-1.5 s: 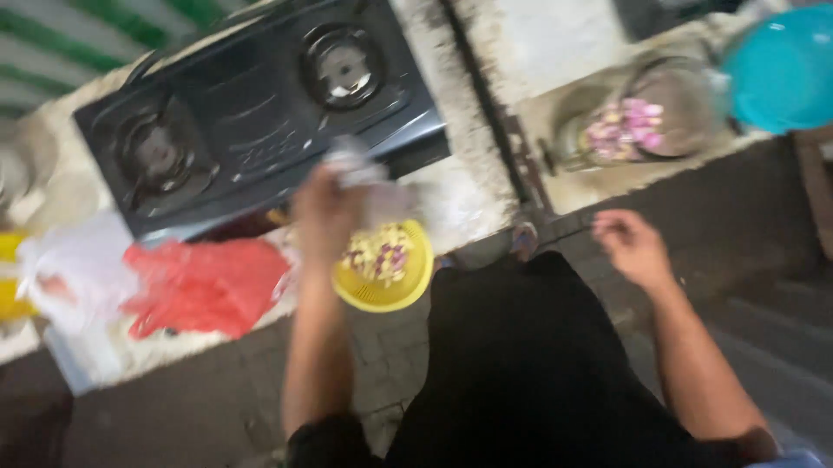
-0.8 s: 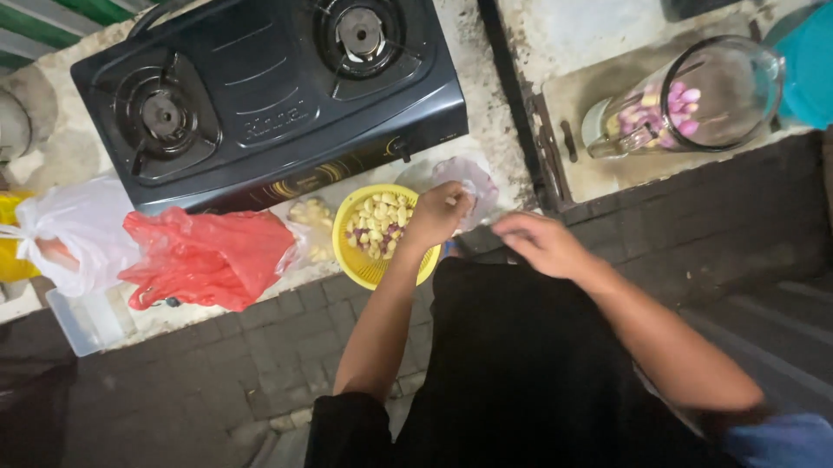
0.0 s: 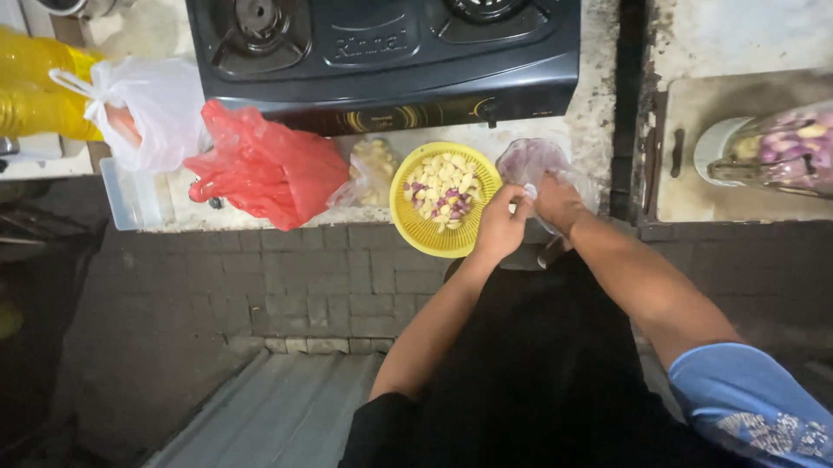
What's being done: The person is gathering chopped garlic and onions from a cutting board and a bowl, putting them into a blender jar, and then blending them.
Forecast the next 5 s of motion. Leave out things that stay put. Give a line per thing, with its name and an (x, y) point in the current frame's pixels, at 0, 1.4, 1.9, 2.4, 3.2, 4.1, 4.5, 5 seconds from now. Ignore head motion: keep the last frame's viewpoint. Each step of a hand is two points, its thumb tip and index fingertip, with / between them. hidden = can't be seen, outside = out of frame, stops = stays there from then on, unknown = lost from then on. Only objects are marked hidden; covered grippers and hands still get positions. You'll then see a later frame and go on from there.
clear plastic bag of shallots: (536, 169) (546, 186) (558, 171) (543, 169) (482, 189) (454, 208) stops
left hand: (529, 201)/(527, 194) (402, 211)/(402, 204) (530, 204)/(515, 173) (518, 186)/(510, 174) (440, 190)/(434, 183) (740, 243)/(713, 241) (599, 341)/(580, 327) (705, 297)/(667, 287)

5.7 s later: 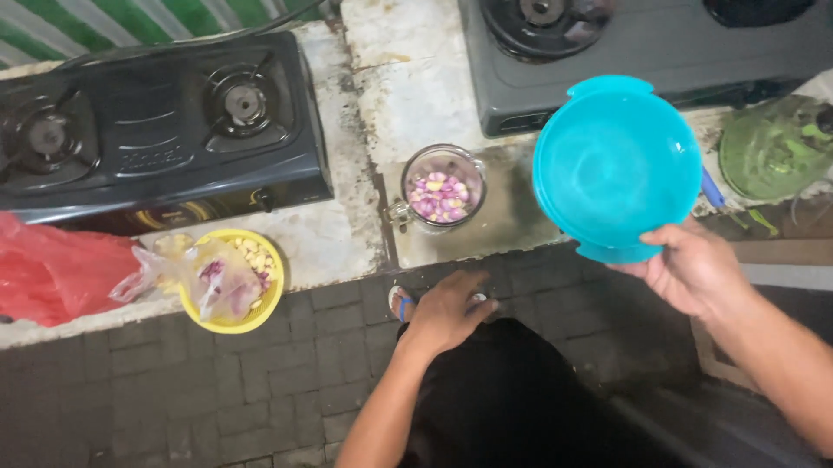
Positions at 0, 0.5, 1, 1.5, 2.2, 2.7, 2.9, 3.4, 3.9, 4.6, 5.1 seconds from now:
teal plastic bowl: (617, 169) (558, 135) (541, 131) (534, 127) (526, 120) (515, 81) (502, 29) (398, 30) (393, 14) (399, 6) (399, 6)
left hand: (492, 302)/(485, 276) (438, 317)/(424, 291) (402, 323)/(389, 302) (399, 322)/(386, 301) (394, 318)/(380, 296) (369, 332)/(368, 333) (359, 378)/(358, 372) (411, 383)/(414, 388) (449, 398)/(455, 403) (420, 178)/(410, 192) (441, 198)/(428, 221)
right hand: (641, 239)/(635, 191) (598, 201)/(588, 151) (581, 195)/(579, 139) (573, 195)/(573, 130) (566, 187)/(565, 118) (562, 137)/(543, 103) (540, 88)/(531, 57) (423, 71)/(426, 48) (403, 50)/(416, 36) (516, 187)/(506, 179) (613, 271)/(606, 259)

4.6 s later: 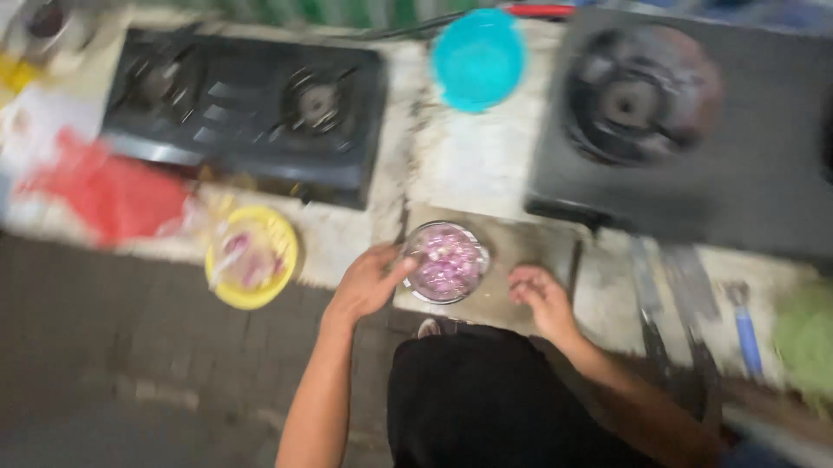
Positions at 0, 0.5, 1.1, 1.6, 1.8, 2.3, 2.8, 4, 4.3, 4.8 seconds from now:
glass blender jar: (444, 261) (458, 264) outside outside outside outside outside outside stops
left hand: (410, 257)/(403, 259) (430, 275)/(409, 292) outside outside outside outside outside outside outside outside
right hand: (519, 282)/(513, 270) (585, 404)/(583, 389) outside outside outside outside outside outside outside outside

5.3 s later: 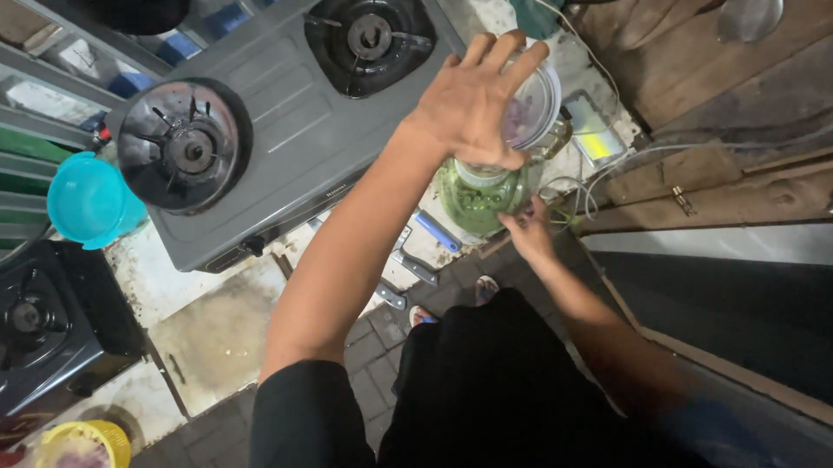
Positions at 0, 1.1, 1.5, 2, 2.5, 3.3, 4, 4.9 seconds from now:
right hand: (501, 212)/(533, 193) (486, 200)/(532, 181) stops

